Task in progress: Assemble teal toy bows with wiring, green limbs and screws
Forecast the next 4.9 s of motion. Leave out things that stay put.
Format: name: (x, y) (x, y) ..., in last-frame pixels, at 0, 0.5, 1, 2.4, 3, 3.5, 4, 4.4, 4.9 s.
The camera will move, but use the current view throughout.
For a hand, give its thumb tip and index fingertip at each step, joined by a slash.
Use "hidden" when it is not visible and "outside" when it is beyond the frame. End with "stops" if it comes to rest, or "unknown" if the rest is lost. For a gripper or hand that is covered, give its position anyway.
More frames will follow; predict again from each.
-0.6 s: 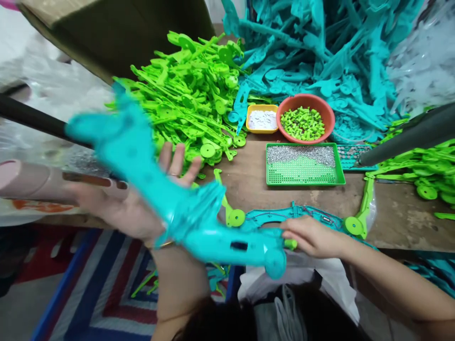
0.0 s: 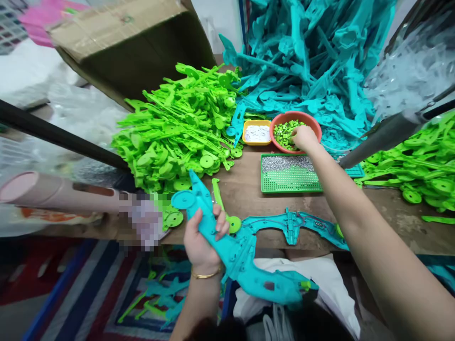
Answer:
teal bow cover shell: (238, 258) (276, 264) (279, 270) (313, 166) (310, 200) (311, 205) (306, 210) (304, 223) (304, 225)
teal bow base with green limbs: (290, 224) (290, 224) (290, 224) (290, 224) (306, 228) (307, 233) (306, 236) stops
small green plastic peg: hidden (269, 174) (267, 185) hidden hidden hidden hidden hidden hidden
left hand: (204, 207)/(212, 215) (238, 202)/(272, 219) (248, 202)/(275, 224) (232, 232)/(223, 228) (241, 225)/(236, 224) (240, 232)/(237, 234) (239, 236)/(237, 237) (243, 251)/(232, 239) (228, 241)/(234, 243)
right hand: (295, 140)/(292, 135) (269, 170)/(271, 173) (267, 181)/(270, 184) (343, 216)/(336, 189) (352, 221)/(347, 197) (353, 228)/(346, 204) (348, 232)/(340, 208) (345, 235)/(335, 212) (344, 237)/(335, 214)

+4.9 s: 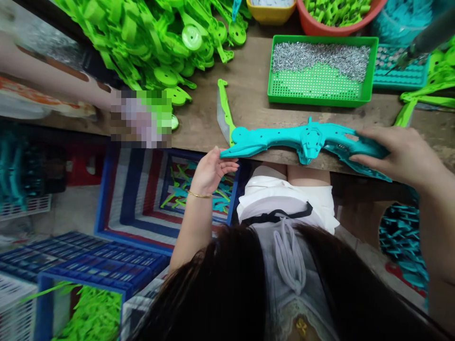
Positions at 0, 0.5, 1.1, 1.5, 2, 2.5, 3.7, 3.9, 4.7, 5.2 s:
teal bow cover shell: (309, 138) (309, 142) (306, 143) (301, 141) (319, 136) (351, 116) (346, 110) (349, 107) (333, 129) (332, 123)
teal bow base with green limbs: (307, 152) (309, 151) (299, 150) (295, 147) (322, 139) (374, 115) (343, 115) (344, 112) (333, 134) (334, 129)
left hand: (220, 144)/(230, 152) (223, 142)/(233, 151) (218, 127)/(208, 124) (384, 147)/(360, 145) (378, 158)/(353, 153) (401, 145)/(366, 142) (420, 115)/(394, 117) (425, 113)/(400, 116) (381, 112)/(355, 117) (318, 110)/(304, 120)
right hand: (352, 157)/(351, 133) (348, 157)/(348, 134) (370, 157)/(378, 136) (387, 156)/(380, 151) (386, 161)/(384, 146) (395, 176)/(393, 164) (423, 139)/(398, 143) (424, 137)/(401, 140) (413, 137)/(387, 145) (430, 137)/(398, 142)

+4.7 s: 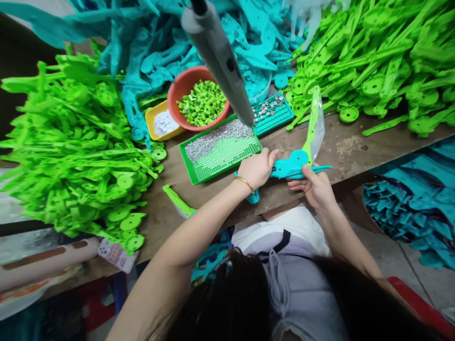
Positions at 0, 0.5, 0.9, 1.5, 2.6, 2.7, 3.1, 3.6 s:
teal bow cover shell: (252, 184) (250, 178) (255, 179) (264, 176) (273, 179) (273, 180) (274, 184) (261, 190)
teal bow base with green limbs: (252, 189) (252, 184) (257, 184) (266, 182) (276, 184) (276, 184) (277, 188) (264, 195)
left hand: (277, 151)/(268, 157) (234, 176)/(236, 179) (236, 179)/(237, 181) (234, 185)/(235, 192) (246, 192)/(244, 192) (248, 193)/(245, 192) (245, 196)/(245, 196) (239, 222)/(239, 213)
right hand: (303, 164)/(302, 167) (312, 161)/(306, 162) (250, 183)/(258, 190) (218, 230)/(230, 229) (213, 245)/(220, 244) (215, 245)/(223, 244) (245, 206)/(249, 201) (249, 213)/(254, 211)

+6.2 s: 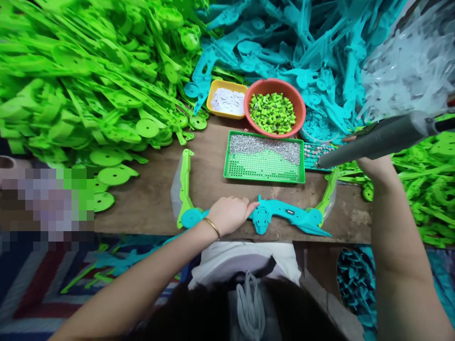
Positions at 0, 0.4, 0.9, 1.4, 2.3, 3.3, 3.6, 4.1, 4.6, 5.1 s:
teal bow cover shell: (262, 214) (262, 213) (263, 213) (263, 213) (266, 215) (285, 214) (282, 216) (277, 216) (273, 220) (267, 220)
teal bow base with green limbs: (262, 219) (262, 218) (263, 218) (263, 218) (266, 220) (285, 219) (282, 220) (277, 220) (273, 223) (267, 224)
grey electric screwdriver: (384, 138) (384, 138) (384, 138) (384, 138) (384, 138) (298, 138) (270, 152) (266, 152) (232, 137) (220, 132)
left hand: (258, 205)/(243, 209) (259, 204)/(243, 208) (259, 204)/(243, 208) (260, 204)/(244, 207) (263, 205)/(246, 207) (217, 174)/(207, 157) (217, 171)/(215, 160) (215, 171)/(217, 169) (219, 175)/(216, 168) (219, 173)/(215, 170)
right hand: (340, 146)/(341, 145) (295, 205)/(292, 202) (287, 213)/(289, 216) (287, 214)/(283, 210) (273, 205)/(272, 199) (257, 154)/(268, 135) (239, 159)/(254, 140) (238, 159)/(249, 143) (210, 142)/(216, 117) (194, 145)/(200, 127)

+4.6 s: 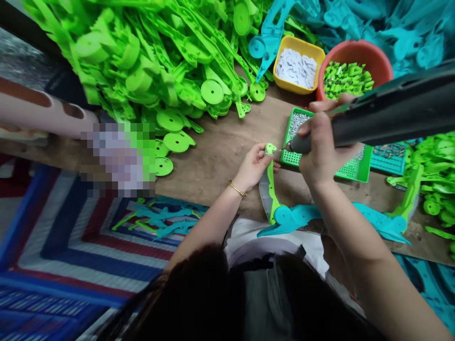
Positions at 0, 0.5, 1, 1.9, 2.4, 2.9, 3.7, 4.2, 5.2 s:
teal bow cover shell: (338, 214) (335, 214) (342, 206) (345, 203) (345, 207) stops
teal bow base with green limbs: (338, 218) (335, 218) (343, 210) (345, 207) (346, 211) stops
grey electric screwdriver: (384, 114) (344, 104) (395, 118) (378, 129) (379, 146) (379, 131) (381, 129) (381, 132) (411, 177)
left hand: (278, 155)/(271, 147) (279, 153)/(272, 149) (265, 142)/(260, 136) (283, 176)/(268, 166) (283, 175)/(269, 167) (283, 176)/(271, 168) (292, 193)/(274, 169) stops
right hand: (320, 117)/(340, 83) (283, 117)/(290, 95) (342, 116)/(364, 92) (331, 127)/(339, 120) (300, 154)/(309, 127) (310, 140)/(325, 112) (332, 128)/(338, 123) (341, 129)/(349, 122) (361, 156)/(403, 132)

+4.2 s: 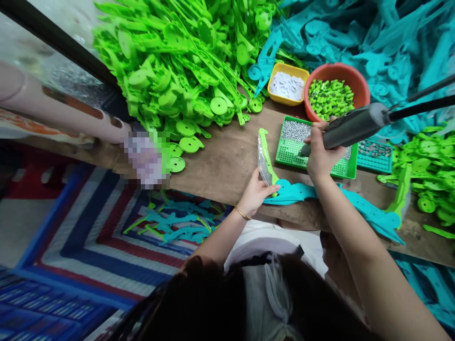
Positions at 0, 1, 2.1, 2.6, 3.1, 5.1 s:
grey electric screwdriver: (350, 129) (363, 159) (352, 186) (351, 178) (349, 171) hidden
left hand: (284, 186)/(270, 168) (283, 184)/(270, 167) (278, 178)/(272, 165) (277, 178)/(271, 165) (276, 176)/(269, 172) (264, 189)/(260, 179)
right hand: (317, 127)/(325, 122) (327, 144)/(353, 123) (295, 186)/(310, 164) unknown

